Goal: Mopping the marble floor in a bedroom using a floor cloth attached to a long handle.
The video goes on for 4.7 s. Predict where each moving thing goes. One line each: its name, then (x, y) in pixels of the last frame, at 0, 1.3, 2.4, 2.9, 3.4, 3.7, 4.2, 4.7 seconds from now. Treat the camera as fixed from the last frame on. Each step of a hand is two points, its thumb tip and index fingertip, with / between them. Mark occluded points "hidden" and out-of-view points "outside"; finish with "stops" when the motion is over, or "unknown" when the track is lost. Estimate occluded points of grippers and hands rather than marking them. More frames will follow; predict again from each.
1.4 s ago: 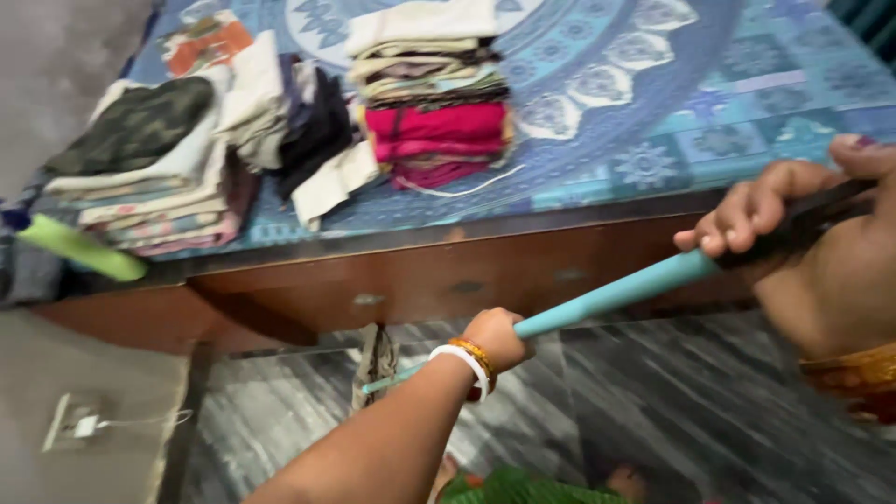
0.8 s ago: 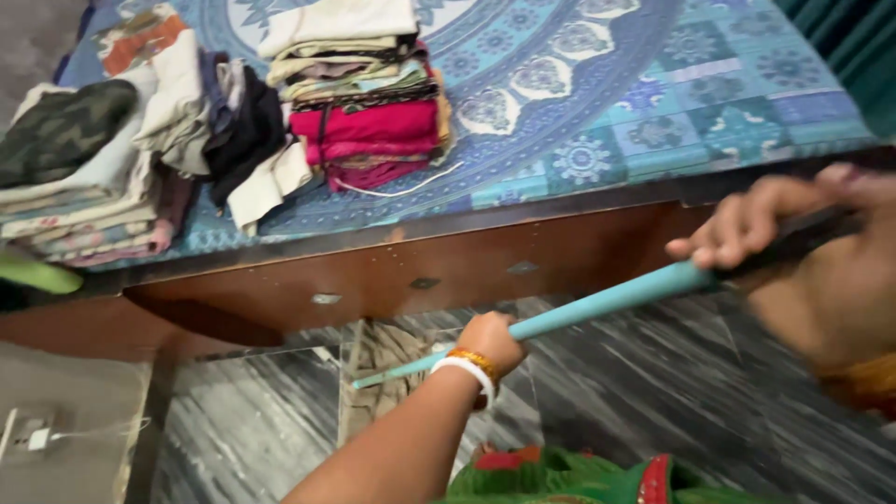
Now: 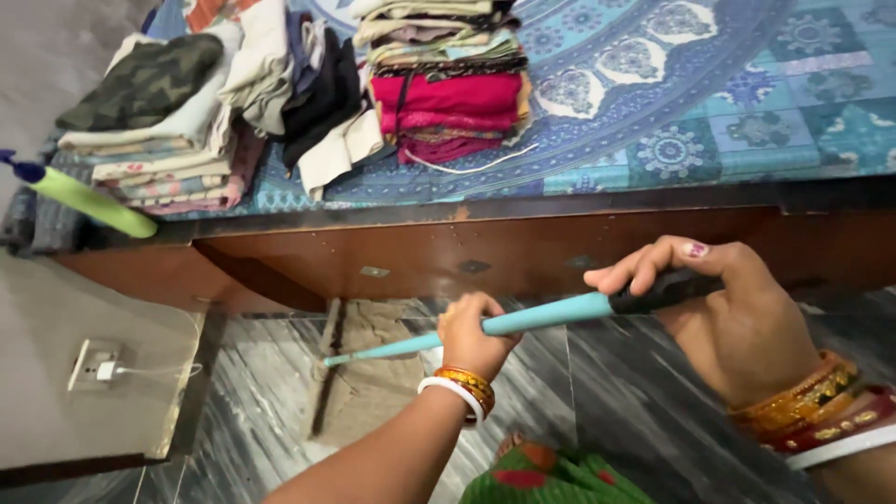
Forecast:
blue-handled mop with beige floor cloth: (507, 323) (820, 405) outside outside outside outside outside outside
left hand: (519, 330)/(493, 312) (766, 406)/(739, 390) outside outside outside outside/(831, 500) outside outside
right hand: (691, 244)/(644, 286) outside outside unknown

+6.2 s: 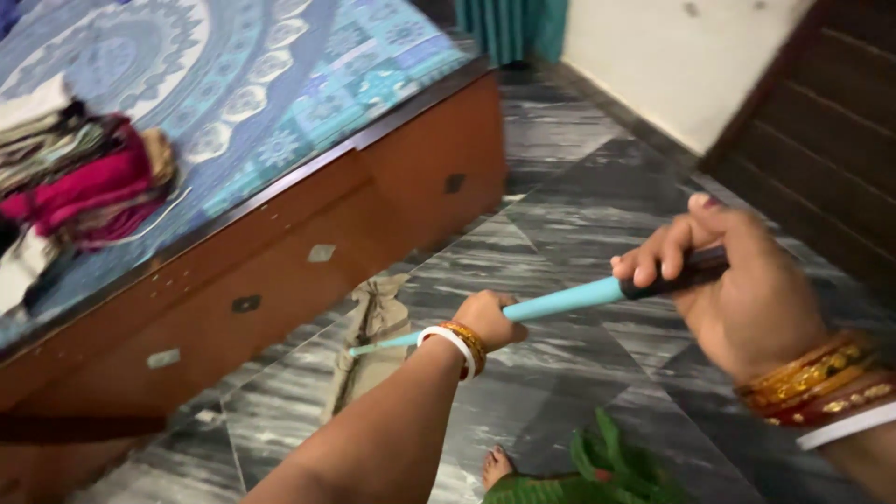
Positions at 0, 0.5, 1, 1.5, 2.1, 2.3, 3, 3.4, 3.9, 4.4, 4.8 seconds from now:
blue-handled mop with beige floor cloth: (525, 309) (850, 335) outside (652, 309) (726, 440) outside outside (678, 490) outside outside outside
left hand: (523, 333)/(517, 322) (795, 358)/(781, 344) outside (622, 330)/(621, 316) (677, 434)/(680, 416) outside outside (651, 472)/(651, 452) (606, 498)/(610, 479) outside outside
right hand: (710, 199)/(686, 262) outside outside outside outside outside unknown

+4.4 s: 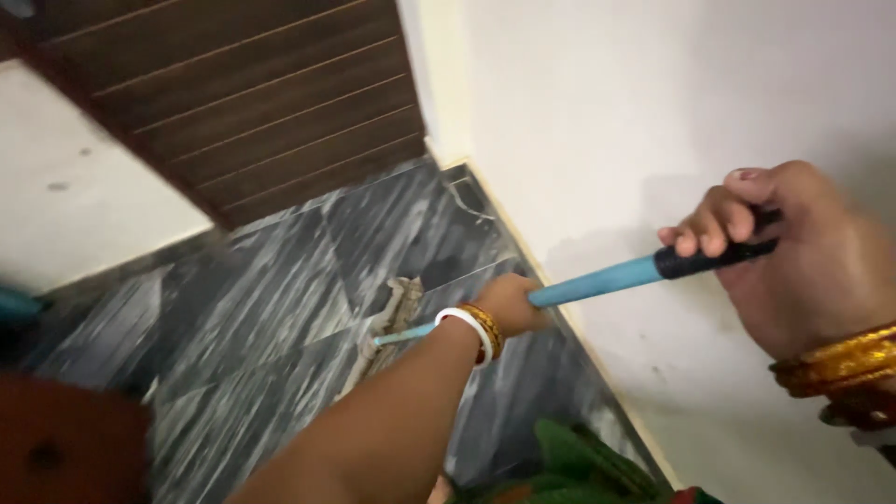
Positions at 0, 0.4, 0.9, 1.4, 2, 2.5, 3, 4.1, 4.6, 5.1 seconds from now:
blue-handled mop with beige floor cloth: (552, 295) (647, 294) (445, 306) (377, 325) (655, 387) (848, 464) (671, 426) outside outside outside
left hand: (545, 321)/(538, 312) (635, 329)/(619, 324) (457, 330)/(451, 321) (398, 338)/(395, 336) (630, 384)/(619, 376) (839, 502)/(804, 481) (661, 442)/(641, 429) (544, 483)/(532, 473) outside outside
right hand: (745, 171)/(750, 221) outside (550, 178)/(559, 217) (447, 223)/(456, 248) outside unknown

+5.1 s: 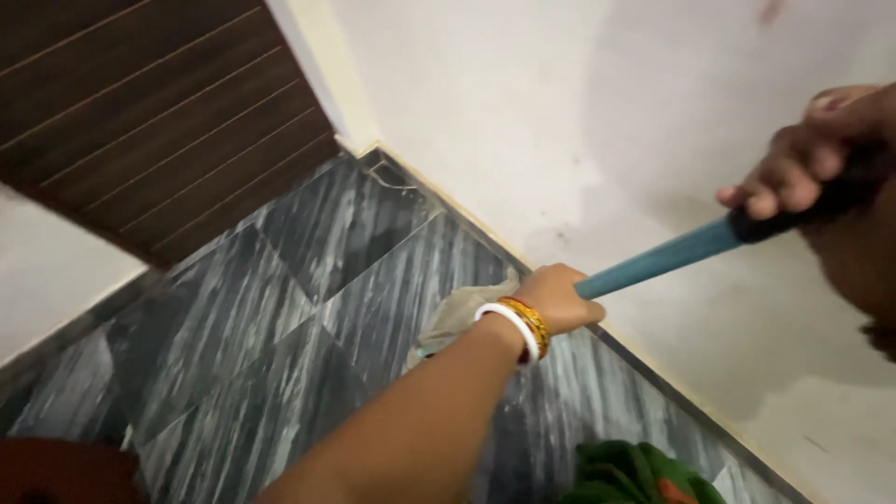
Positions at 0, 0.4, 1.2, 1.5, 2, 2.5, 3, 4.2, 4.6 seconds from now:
blue-handled mop with beige floor cloth: (599, 284) (405, 327) (512, 371) (603, 377) (464, 389) (469, 359) (407, 349) (535, 450) (622, 436)
left hand: (595, 311)/(582, 314) (417, 349)/(409, 346) (516, 388)/(508, 380) (626, 407)/(599, 391) (468, 385)/(463, 380) (481, 361)/(483, 356) (419, 353)/(419, 350) (529, 441)/(515, 430) (604, 434)/(593, 425)
right hand: (888, 139)/outside (484, 232)/(490, 263) (675, 266)/(682, 309) (793, 233)/(780, 299) (686, 228)/(698, 318) (614, 215)/(621, 255) (538, 185)/(554, 216) (784, 240)/(709, 362) outside/(867, 318)

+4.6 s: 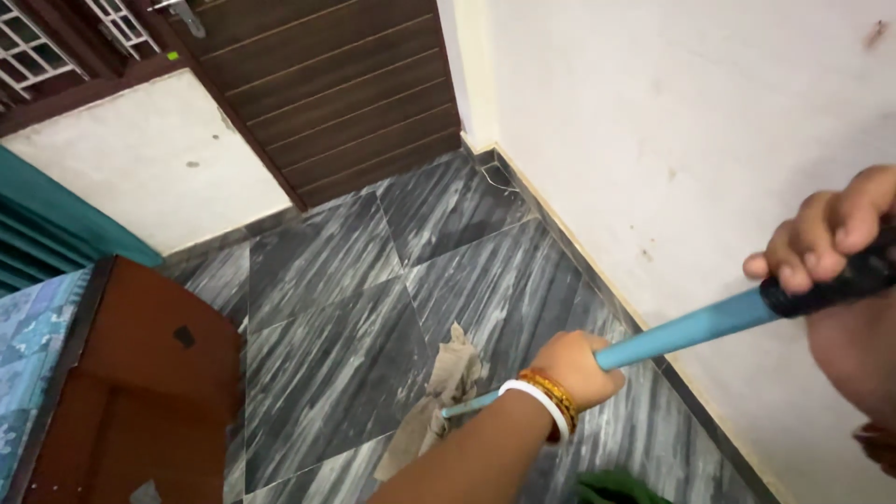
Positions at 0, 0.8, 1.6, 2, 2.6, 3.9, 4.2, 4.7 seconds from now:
blue-handled mop with beige floor cloth: (619, 354) (346, 427) (546, 446) (708, 414) (565, 381) (686, 478) (802, 419) outside
left hand: (614, 373)/(609, 369) (374, 426)/(374, 424) (538, 451)/(531, 434) (708, 446)/(687, 427) (563, 384)/(560, 382) (654, 473)/(638, 462) (786, 431)/(766, 430) (580, 484)/(570, 482)
right hand: (875, 206)/(841, 265) (413, 274)/(403, 340) (756, 312)/(735, 377) outside (804, 121)/(774, 219) outside outside (837, 296)/(818, 381)

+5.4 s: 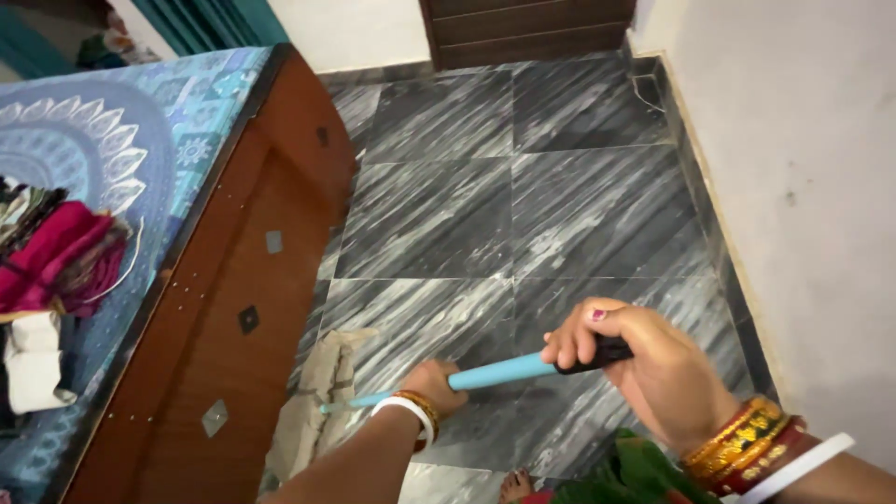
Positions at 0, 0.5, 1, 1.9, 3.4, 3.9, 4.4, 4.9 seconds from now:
blue-handled mop with beige floor cloth: (472, 378) (806, 363) (846, 289) (707, 231) (876, 316) outside outside outside
left hand: (458, 390)/(459, 386) (756, 384)/(741, 379) (794, 315)/(785, 316) (670, 266)/(670, 267) (801, 340)/(801, 339) (890, 449)/(881, 436) outside outside
right hand: (604, 311)/(594, 353) outside outside outside outside outside unknown

